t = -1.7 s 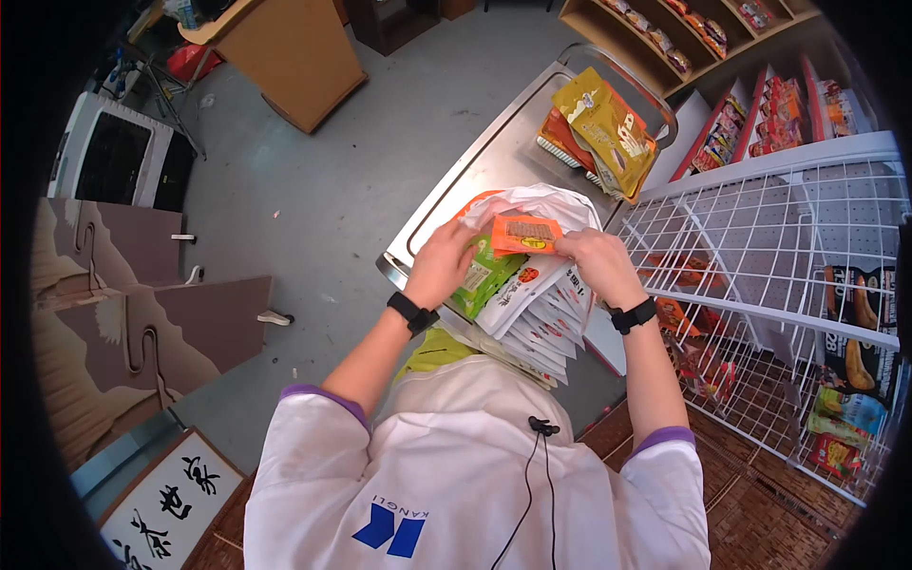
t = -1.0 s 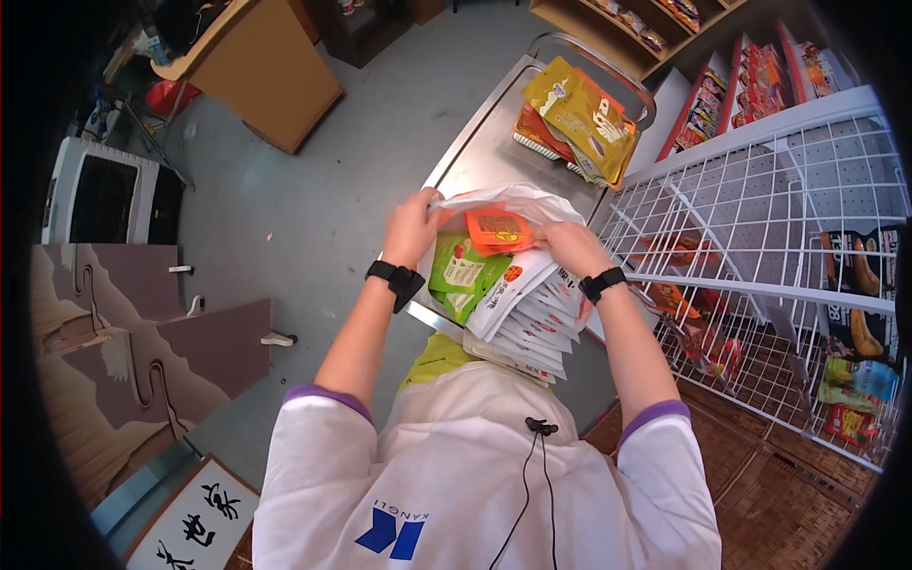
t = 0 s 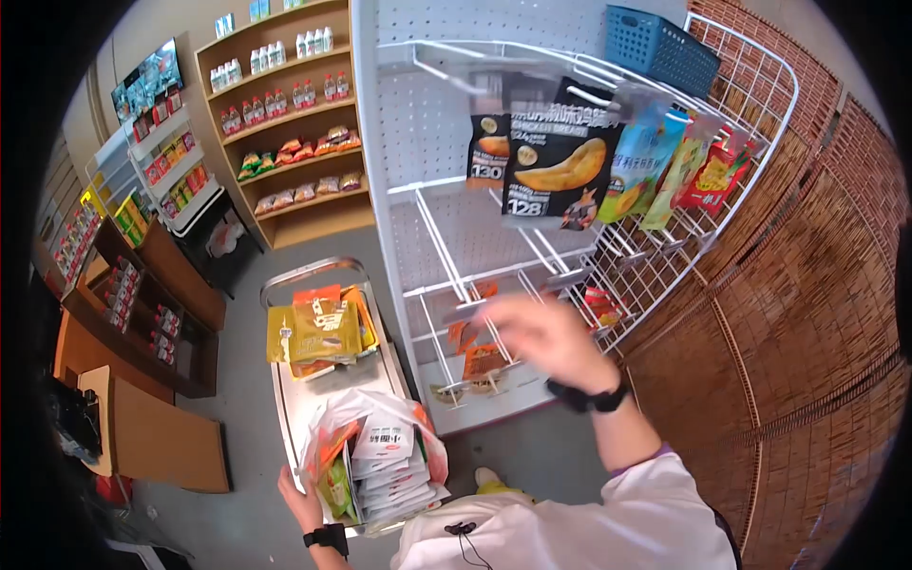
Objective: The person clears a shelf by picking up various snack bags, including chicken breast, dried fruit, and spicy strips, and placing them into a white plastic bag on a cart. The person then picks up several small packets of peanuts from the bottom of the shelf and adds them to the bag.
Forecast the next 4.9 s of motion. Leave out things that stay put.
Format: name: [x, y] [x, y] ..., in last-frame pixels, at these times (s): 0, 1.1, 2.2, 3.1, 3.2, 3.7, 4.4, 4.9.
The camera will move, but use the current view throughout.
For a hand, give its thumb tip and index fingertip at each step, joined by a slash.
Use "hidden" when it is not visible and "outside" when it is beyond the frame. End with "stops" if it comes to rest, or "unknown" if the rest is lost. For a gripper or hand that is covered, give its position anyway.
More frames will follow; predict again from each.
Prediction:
white plastic bag: [370, 456] [370, 456] [370, 456] [370, 456] [370, 456] [366, 457] [350, 454] [340, 460]
black chicken breast pouches: [556, 157] [530, 165] [604, 245] [437, 465] [386, 456] [342, 462] [350, 465] [343, 415]
left hand: [307, 481]/[285, 465] [524, 100]/[515, 108] [638, 203]/[627, 194] [356, 535]/[345, 525] [287, 513]/[275, 501] [294, 456]/[292, 455] [278, 442]/[276, 439] [278, 451]/[277, 448]
right hand: [506, 337]/[487, 319] [645, 368]/[641, 366] [620, 356]/[616, 356] [423, 483]/[387, 489] [380, 463]/[343, 468] [333, 460]/[320, 464] [346, 474]/[332, 475] [333, 425]/[323, 423]

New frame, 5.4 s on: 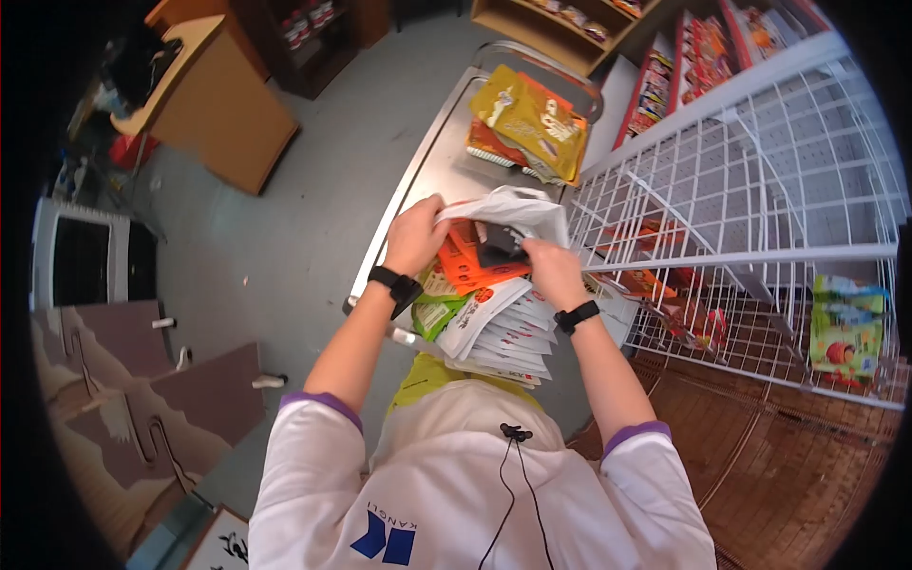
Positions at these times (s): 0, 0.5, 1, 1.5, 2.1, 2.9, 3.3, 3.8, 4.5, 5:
white plastic bag: [496, 268] [523, 283] [514, 281] [514, 281] [514, 281] [514, 281] [514, 281] [483, 262] [477, 277] [483, 276]
black chicken breast pouches: [500, 244] [524, 258] hidden hidden hidden [528, 273] stops
blue dried prune pouches: [848, 295] [848, 295] [848, 295] [844, 295] [845, 362] [708, 438] [619, 370] [479, 293] [479, 247] [476, 244]
left hand: [446, 221]/[439, 215] [484, 228]/[485, 191] [818, 413]/[845, 357] [850, 336]/[855, 292] [864, 380]/[861, 369] [700, 449]/[706, 435] [555, 372]/[549, 313] [410, 235]/[398, 221] [396, 237]/[400, 229] [410, 233]/[413, 223]
right hand: [535, 258]/[530, 252] [598, 322]/[598, 297] [731, 386]/[726, 377] [698, 427]/[695, 421] [701, 412]/[698, 407] [718, 457]/[735, 422] [698, 381]/[687, 369] [503, 330]/[493, 320] [479, 269]/[471, 258] [468, 258]/[473, 266]

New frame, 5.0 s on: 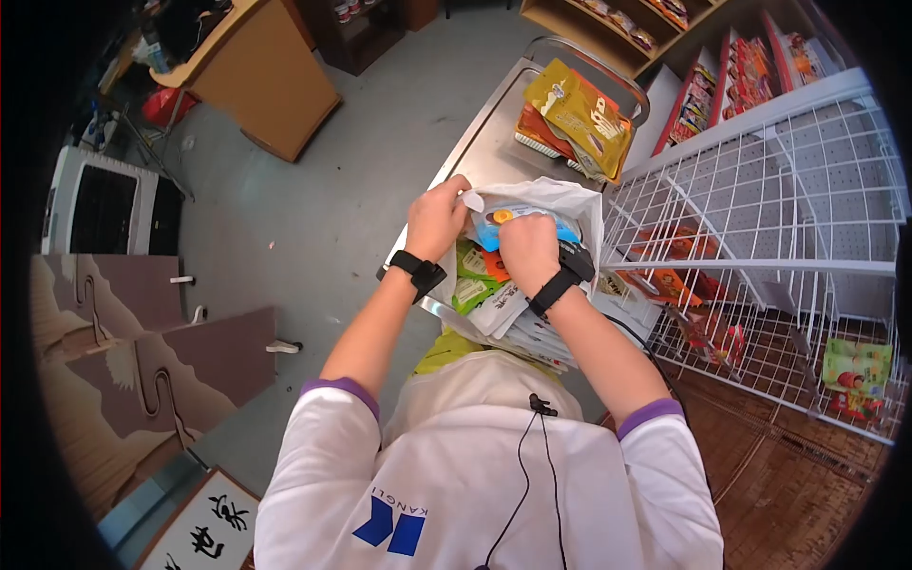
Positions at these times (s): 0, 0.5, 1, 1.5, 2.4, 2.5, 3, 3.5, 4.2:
white plastic bag: [524, 256] [545, 261] [551, 266] [551, 266] [551, 266] [551, 266] [551, 266] [551, 266] [506, 275]
blue dried prune pouches: [520, 225] [515, 236] [539, 235] stops
green passion fruit hawthorn pouches: [856, 366] [856, 366] [856, 366] [856, 366] [842, 422] [829, 431] [772, 439] [686, 431] [501, 243]
left hand: [462, 203]/[465, 194] [474, 232]/[477, 219] [558, 267]/[564, 243] [851, 398]/[866, 350] [856, 429]/[857, 420] [845, 435]/[846, 426] [777, 439]/[782, 430] [664, 452]/[675, 437] [453, 259]/[433, 224]
right hand: [514, 236]/[518, 244] [542, 253]/[538, 231] [746, 358]/[747, 344] [699, 442]/[699, 433] [715, 444]/[717, 436] [717, 443]/[719, 435] [785, 473]/[799, 461] [708, 438]/[709, 422] [545, 278]/[531, 263]

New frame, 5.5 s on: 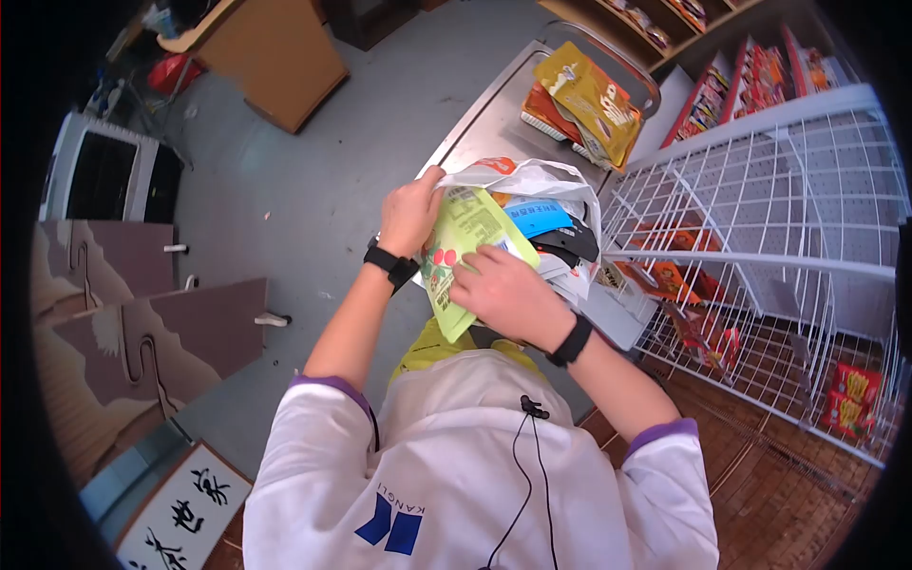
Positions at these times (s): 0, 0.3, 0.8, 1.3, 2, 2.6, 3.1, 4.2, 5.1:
white plastic bag: [520, 235] [526, 231] [548, 230] [484, 221] [484, 221] [484, 221] [484, 221] [484, 221] [486, 249]
green passion fruit hawthorn pouches: [470, 254] [471, 234] stops
red potato stick snack bags: [849, 399] [849, 399] [849, 399] [849, 399] [849, 399] [844, 424] [799, 467] [677, 300] [608, 178]
left hand: [443, 187]/[441, 178] [446, 186]/[444, 181] [468, 197]/[461, 182] [583, 234]/[589, 213] [842, 421]/[860, 398] [853, 436]/[855, 429] [809, 477]/[810, 471] [510, 206]/[513, 205] [504, 185]/[517, 157]
right hand: [472, 294]/[470, 288] [464, 266]/[463, 267] [479, 279]/[470, 270] [796, 409]/[798, 399] [684, 462]/[684, 457] [668, 470]/[668, 466] [722, 484]/[723, 480] [728, 347]/[734, 319] [674, 214]/[681, 183]

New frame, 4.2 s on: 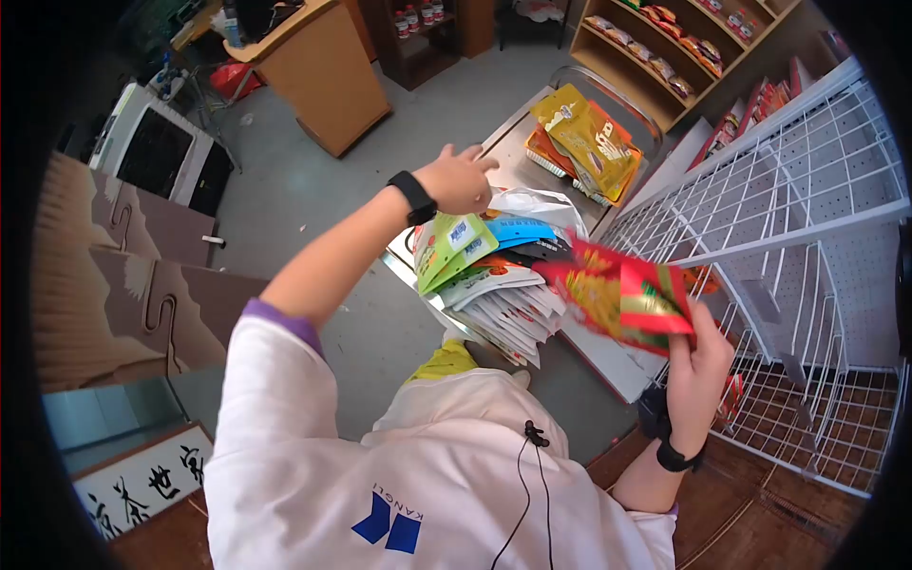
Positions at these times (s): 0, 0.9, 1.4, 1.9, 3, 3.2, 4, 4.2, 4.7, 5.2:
white plastic bag: [499, 264] [494, 282] [492, 263] [506, 250] stops
red potato stick snack bags: [624, 292] [562, 184] [534, 178] [503, 215] [510, 200] [510, 188] stops
left hand: [477, 208]/[482, 209] [487, 201]/[502, 179] [495, 156]/[494, 153] [496, 151]/[494, 149] [495, 186]/[506, 172] [428, 185]/[435, 167] [429, 454]/[426, 445] [418, 456]/[415, 448] [434, 435]/[432, 428] [445, 420]/[444, 413]
right hand: [673, 331]/[674, 297] [607, 200]/[609, 170] [572, 209]/[566, 177] [525, 248]/[519, 238] [550, 260]/[546, 233] [654, 325]/[654, 311] [704, 286]/[708, 271] [697, 282]/[703, 274] [679, 315]/[680, 306] [676, 329]/[679, 313]

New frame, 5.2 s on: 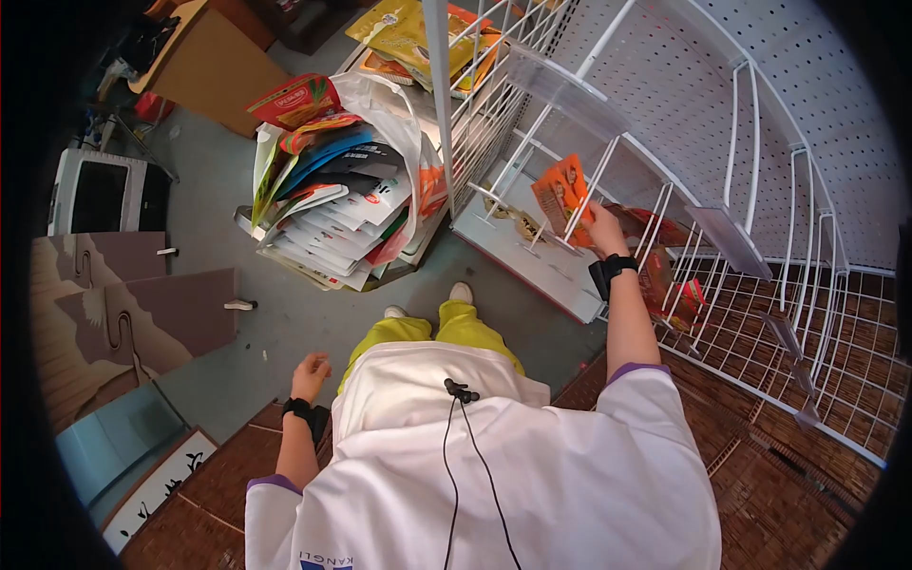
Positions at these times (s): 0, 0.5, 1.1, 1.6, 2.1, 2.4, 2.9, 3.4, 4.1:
red potato stick snack bags: [305, 111] [305, 111] [305, 111] [305, 111] [316, 127] [327, 140] stops
large orange spicy strip packets: [566, 201] [538, 251] [533, 297] [363, 260] [112, 81] [192, 160] [211, 127] [240, 43] [335, 53]
left hand: [326, 365]/[327, 358] [330, 371]/[330, 364] [301, 340]/[302, 334] [242, 151]/[216, 118] [265, 159]/[271, 137] [255, 161]/[259, 139] [254, 149]/[266, 127] [248, 167]/[257, 160] [248, 176]/[255, 157]
right hand: [581, 222]/[584, 202] [575, 247]/[572, 244] [560, 302]/[558, 299] [435, 291]/[443, 284] [166, 28]/[163, 23] [230, 139]/[221, 133] [255, 97]/[246, 91] [281, 8]/[278, 7] [378, 35]/[381, 21]

